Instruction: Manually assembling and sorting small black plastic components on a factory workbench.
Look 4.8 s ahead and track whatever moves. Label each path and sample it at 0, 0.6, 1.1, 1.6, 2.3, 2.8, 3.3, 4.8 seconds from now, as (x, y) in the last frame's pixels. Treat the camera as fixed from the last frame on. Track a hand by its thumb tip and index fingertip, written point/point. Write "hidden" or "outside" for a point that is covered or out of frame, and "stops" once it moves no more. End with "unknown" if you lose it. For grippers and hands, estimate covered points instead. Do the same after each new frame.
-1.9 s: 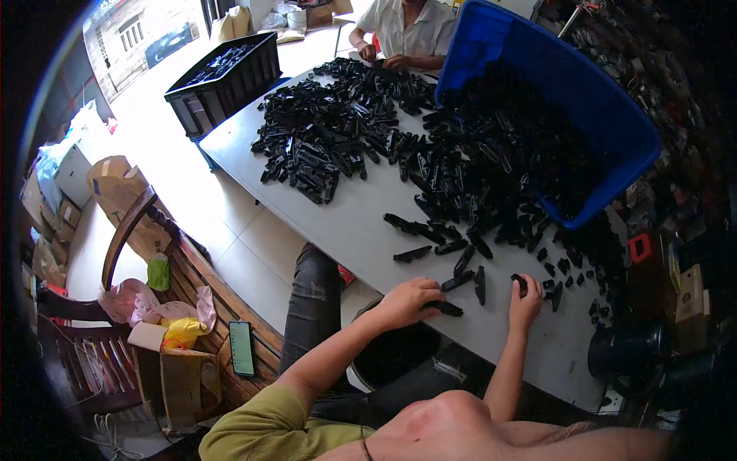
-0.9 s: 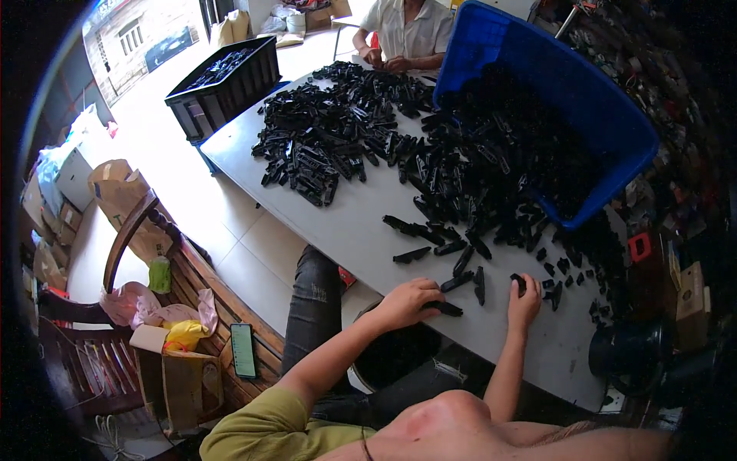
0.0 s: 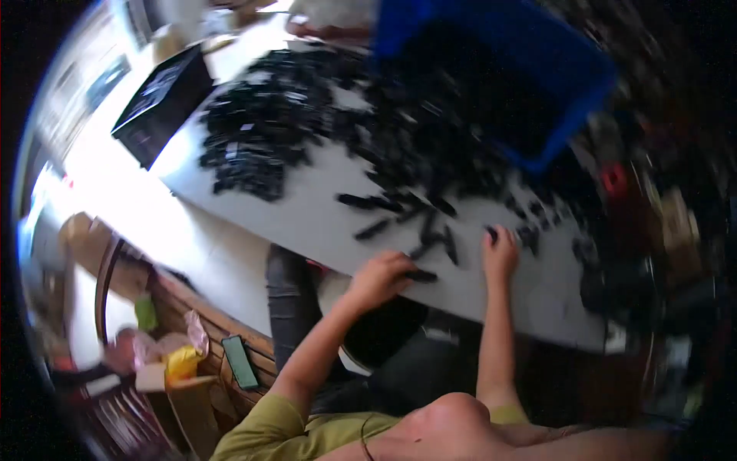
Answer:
long black plastic part: (417, 275) (411, 291) hidden hidden hidden hidden hidden hidden
long black plastic part: (424, 247) (424, 247) (418, 270) (413, 277) hidden hidden hidden hidden
long black plastic part: (450, 245) (450, 245) (450, 245) (450, 245) (456, 254) (432, 263) (427, 271) (419, 292)
small black plastic clip: (492, 234) (483, 248) (466, 276) (429, 285) hidden hidden hidden hidden
small black plastic clip: hidden hidden hidden hidden (513, 246) (456, 272) (442, 276) hidden
left hand: (407, 283)/(410, 268) (403, 291)/(407, 279) (407, 275)/(409, 262) (405, 285)/(411, 271) (448, 255)/(461, 250) (424, 269)/(428, 255) (421, 279)/(427, 265) (418, 274)/(421, 259)
right hand: (487, 233)/(495, 227) (479, 245)/(491, 244) (464, 280)/(473, 272) (430, 293)/(434, 278) (514, 249)/(515, 238) (449, 271)/(452, 261) (441, 280)/(445, 266) (458, 250)/(466, 241)

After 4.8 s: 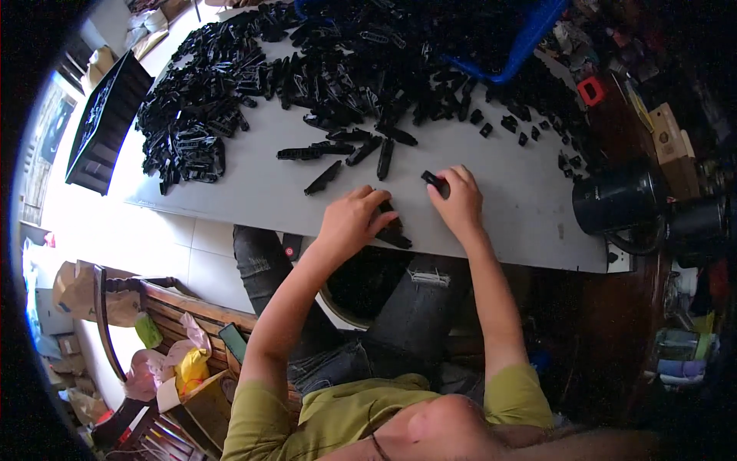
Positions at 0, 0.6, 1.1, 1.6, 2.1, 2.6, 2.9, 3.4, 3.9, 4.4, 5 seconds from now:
long black plastic part: (385, 158) (385, 158) (385, 158) (388, 201) (381, 202) (387, 205) (384, 238) hidden hidden hidden hidden
long black plastic part: (322, 177) (322, 177) (322, 177) (322, 177) (322, 177) (322, 177) (322, 177) (327, 176) (375, 201) (378, 209) (380, 218)
small black plastic clip: (434, 181) (405, 218) hidden hidden hidden hidden hidden hidden hidden hidden hidden
small black plastic clip: (486, 130) (486, 130) (493, 134) (431, 195) (406, 190) (406, 206) hidden hidden hidden hidden hidden
small black plastic clip: hidden hidden hidden hidden hidden hidden hidden (462, 153) (446, 168) (405, 204) (407, 220)
left hand: (386, 217)/(387, 200) (381, 227)/(379, 211) (382, 194)/(388, 173) (377, 211)/(377, 194) (391, 201)/(386, 186) (388, 216)/(387, 200) (381, 245)/(384, 225) (331, 185)/(322, 167) (370, 211)/(368, 194) (373, 217)/(370, 204) (375, 227)/(377, 212)
right hand: (429, 182)/(436, 170) (400, 227)/(401, 210) (493, 137)/(491, 124) (433, 200)/(426, 181) (409, 204)/(406, 180) (406, 215)/(401, 199) (478, 129)/(473, 109) (457, 159)/(467, 149) (449, 172)/(457, 160) (411, 207)/(412, 190) (397, 227)/(397, 211)

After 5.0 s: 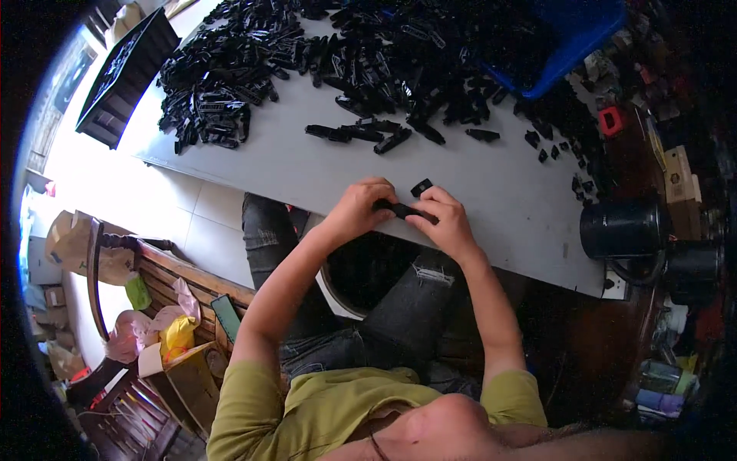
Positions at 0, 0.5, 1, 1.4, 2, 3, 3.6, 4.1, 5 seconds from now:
long black plastic part: (397, 209) (401, 208) (403, 211) (410, 210) (395, 212) (392, 231) hidden hidden hidden
long black plastic part: (393, 141) (393, 141) (393, 141) (393, 141) (393, 141) (402, 189) (396, 204) (396, 207) hidden
small black plastic clip: (421, 214) (435, 218) (438, 213) (437, 216) hidden hidden hidden hidden hidden
small black plastic clip: (421, 187) (421, 187) (421, 187) (421, 187) (424, 187) (448, 203) (423, 210) (423, 214) hidden
left hand: (389, 217)/(393, 202) (389, 214)/(391, 199) (393, 217)/(396, 203) (397, 216)/(400, 203) (388, 220)/(392, 207) (400, 201)/(404, 183) (389, 212)/(392, 200) (387, 214)/(390, 200) (402, 233)/(394, 224)
right hand: (411, 220)/(413, 204) (426, 221)/(428, 205) (427, 219)/(430, 205) (431, 221)/(431, 207) (433, 189)/(426, 175) (443, 207)/(455, 198) (411, 216)/(415, 200) (413, 220)/(416, 203) (552, 141)/(567, 139)

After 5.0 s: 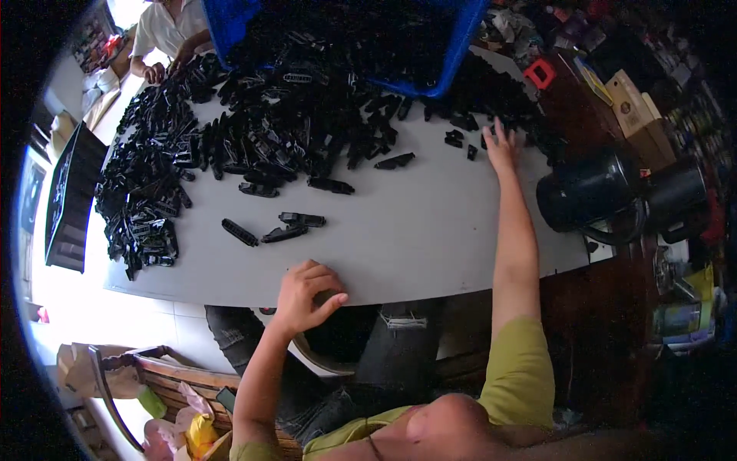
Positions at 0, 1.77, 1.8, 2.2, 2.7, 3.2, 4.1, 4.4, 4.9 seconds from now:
long black plastic part: (240, 232) (240, 232) (240, 232) (240, 232) (257, 251) (315, 287) hidden hidden hidden
long black plastic part: (283, 233) (325, 288) (325, 289) (326, 295) hidden hidden hidden hidden hidden
long black plastic part: (302, 219) (302, 219) (302, 219) (302, 219) (302, 219) (302, 219) (318, 275) (332, 276) (345, 284)
small black plastic clip: hidden hidden hidden hidden (360, 258) (358, 280) hidden hidden hidden
small black plastic clip: hidden hidden hidden hidden (331, 247) (331, 247) (344, 275) (353, 278) hidden
left hand: (345, 298)/(336, 290) (320, 295)/(324, 280) (320, 295)/(322, 279) (326, 296)/(327, 281) (270, 257)/(265, 237) (320, 292)/(317, 275) (318, 282)/(316, 268) (333, 287)/(332, 269) (323, 241)/(315, 229)
right hand: (483, 129)/(500, 119) (354, 285)/(353, 267) (355, 286)/(354, 268) (350, 285)/(348, 269) (353, 263)/(353, 251) (350, 286)/(347, 270) (342, 284)/(340, 263) (349, 285)/(344, 266) (390, 231)/(385, 217)

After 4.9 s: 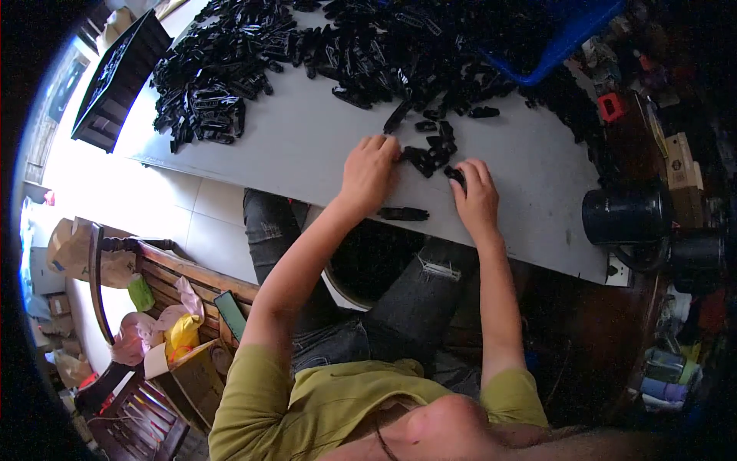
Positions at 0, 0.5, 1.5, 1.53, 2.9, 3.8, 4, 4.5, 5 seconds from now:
long black plastic part: (395, 154) (394, 192) hidden hidden hidden hidden hidden hidden hidden
long black plastic part: (396, 118) (396, 118) (395, 118) (395, 117) (386, 188) hidden hidden hidden hidden
long black plastic part: (351, 98) (351, 98) (351, 98) (351, 98) (351, 98) (369, 108) (375, 128) (394, 188) (386, 185)
small black plastic clip: (455, 174) (433, 202) hidden hidden hidden hidden hidden hidden hidden
small black plastic clip: hidden (421, 171) (409, 179) (411, 180) (419, 193) hidden hidden hidden hidden
small black plastic clip: hidden hidden hidden hidden (442, 165) (450, 179) (445, 173) (422, 178) (410, 187)
left hand: (396, 166)/(394, 153) (384, 193)/(398, 178) (393, 128)/(387, 117) (392, 128)/(386, 117) (384, 197)/(387, 182) (372, 118)/(370, 100) (371, 147)/(366, 127) (395, 195)/(399, 180) (385, 195)/(385, 185)
right hand: (459, 180)/(460, 165) (435, 207)/(425, 190) (416, 188)/(410, 172) (416, 189)/(410, 173) (415, 200)/(416, 177) (451, 180)/(454, 164) (449, 175)/(449, 159) (423, 181)/(421, 166) (408, 194)/(403, 176)

